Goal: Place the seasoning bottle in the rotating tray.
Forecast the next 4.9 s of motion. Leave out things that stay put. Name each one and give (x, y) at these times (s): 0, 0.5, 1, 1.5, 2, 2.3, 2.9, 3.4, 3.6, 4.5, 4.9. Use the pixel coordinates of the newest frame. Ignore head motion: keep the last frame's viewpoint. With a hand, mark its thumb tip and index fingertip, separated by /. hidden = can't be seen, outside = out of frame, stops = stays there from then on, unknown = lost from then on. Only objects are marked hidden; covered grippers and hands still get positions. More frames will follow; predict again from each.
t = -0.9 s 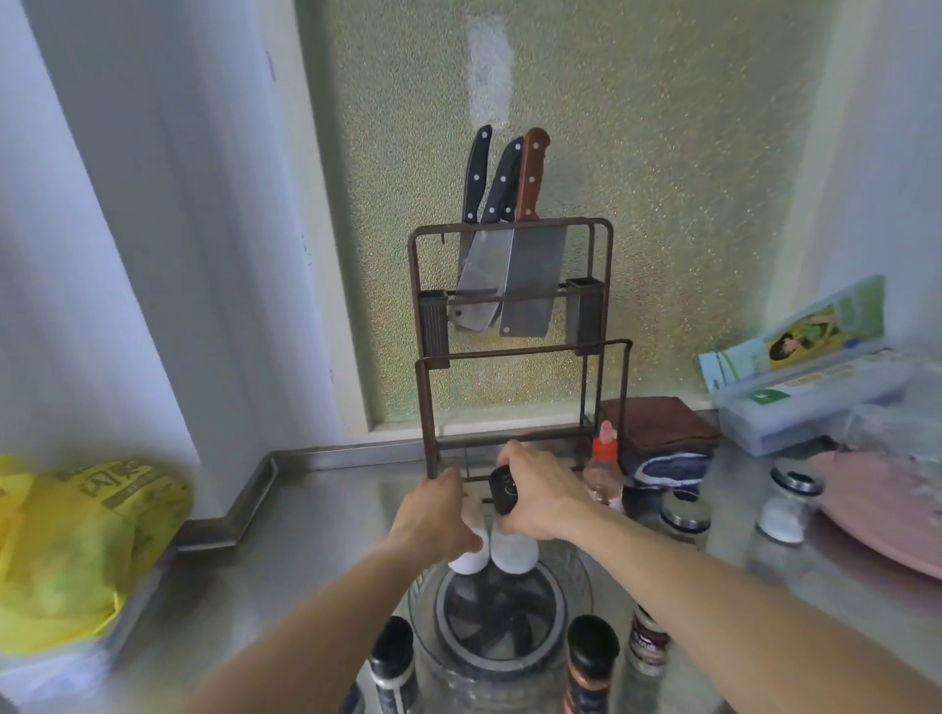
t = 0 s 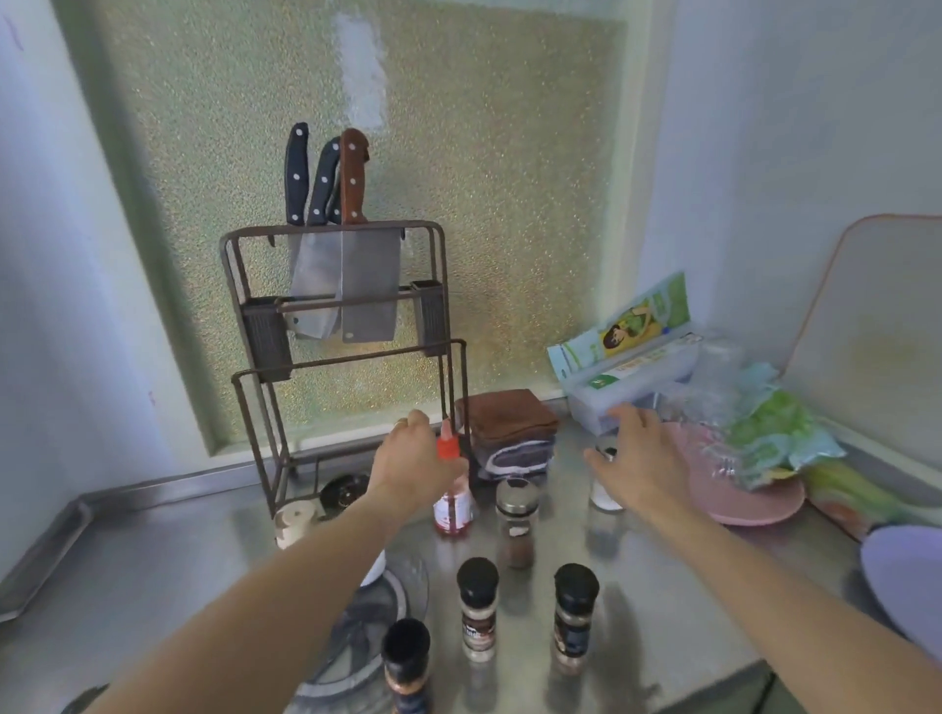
red-capped sauce bottle: (452, 498) (460, 495) (332, 480) (201, 597) (218, 603) (219, 605) (182, 624) stops
steel-lidded salt shaker: (606, 483) (608, 480) (509, 442) (373, 557) (379, 573) (379, 581) stops
steel-lidded shaker of brown spice: (517, 523) (517, 523) (517, 523) (517, 523) (517, 523) (517, 523) (512, 533) (318, 536) (231, 654) (196, 702) (196, 702)
black-capped bottle of pale seasoning: outside outside outside outside outside outside outside outside outside outside (101, 647)
black-capped bottle of pale seasoning: outside outside outside outside outside outside outside outside outside outside (198, 643)
left hand: (462, 461)/(427, 428) (455, 466)/(456, 449) (372, 451)/(341, 425) (262, 546)/(240, 518) (273, 559)/(256, 531) (269, 562)/(252, 525) (271, 592)/(228, 542) (203, 610)/(171, 574) (187, 640)/(154, 607) outside/(118, 690) (102, 649)/(118, 580)
right hand: (589, 450)/(611, 420) (605, 477)/(620, 451) (497, 436)/(530, 386) (369, 555)/(380, 486) (381, 566)/(388, 506) (381, 560)/(399, 478) (506, 534)/(496, 489) (329, 543)/(338, 456) (256, 637)/(256, 555) outside/(149, 680) (175, 645)/(178, 581)

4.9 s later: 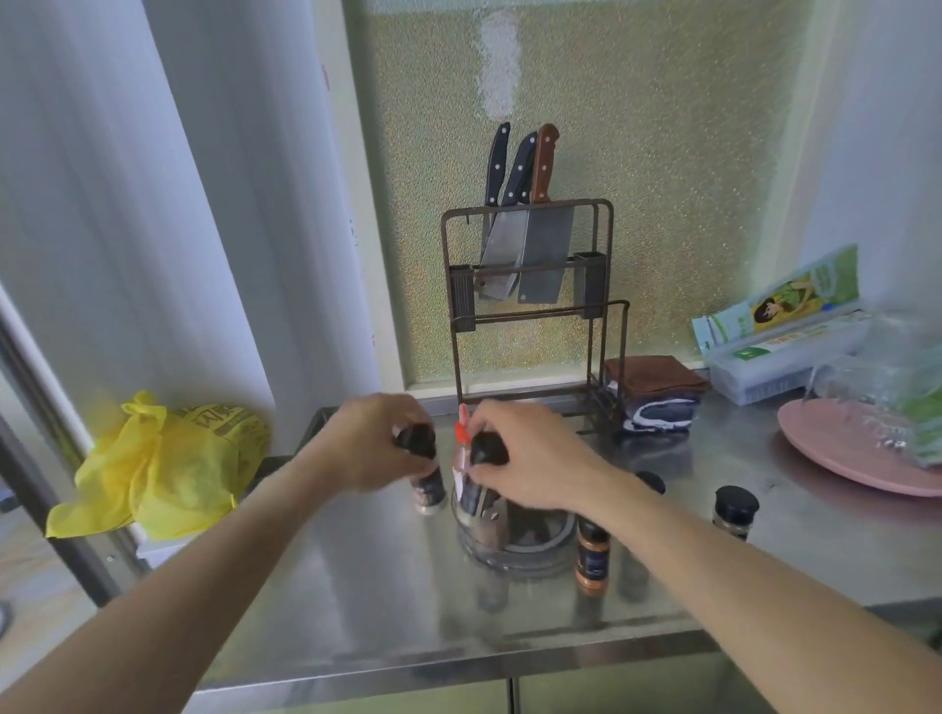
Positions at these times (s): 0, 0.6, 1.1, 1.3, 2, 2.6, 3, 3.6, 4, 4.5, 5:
black-capped bottle of pale seasoning: (422, 468) (510, 457) (513, 489) (515, 495) (506, 458) stops
black-capped bottle of pale seasoning: (480, 474) (538, 451) (536, 473) (537, 461) stops
black-capped bottle of orange seasoning: (592, 555) (592, 555) (592, 555) (592, 555) (583, 508) (525, 545) (520, 549) (516, 524) stops
black-capped seasoning bottle with red and white label: (651, 484) (651, 484) (651, 484) (651, 484) (620, 476) (563, 514) (556, 518) stops
black-capped seasoning bottle with dark label: (732, 518) (732, 518) (732, 518) (732, 518) (732, 518) (732, 518) (732, 518) (741, 521) (710, 505) (588, 477) (574, 500)
left hand: (429, 466)/(428, 432) (515, 437)/(512, 422) (512, 461)/(514, 442) (533, 451)/(529, 432) (588, 483)/(592, 470) (529, 502)/(533, 495) (544, 496)/(547, 470) (736, 557)/(699, 513) (704, 522)/(708, 519) (533, 544)/(550, 528) (443, 528)/(435, 504)
right hand: (471, 470)/(466, 436) (538, 440)/(531, 417) (524, 461)/(526, 428) (555, 432)/(555, 410) (610, 474)/(606, 443) (559, 505)/(553, 472) (557, 512)/(554, 464) (715, 509)/(709, 482) (695, 498)/(693, 467) (579, 470)/(583, 441) (608, 449)/(598, 456)

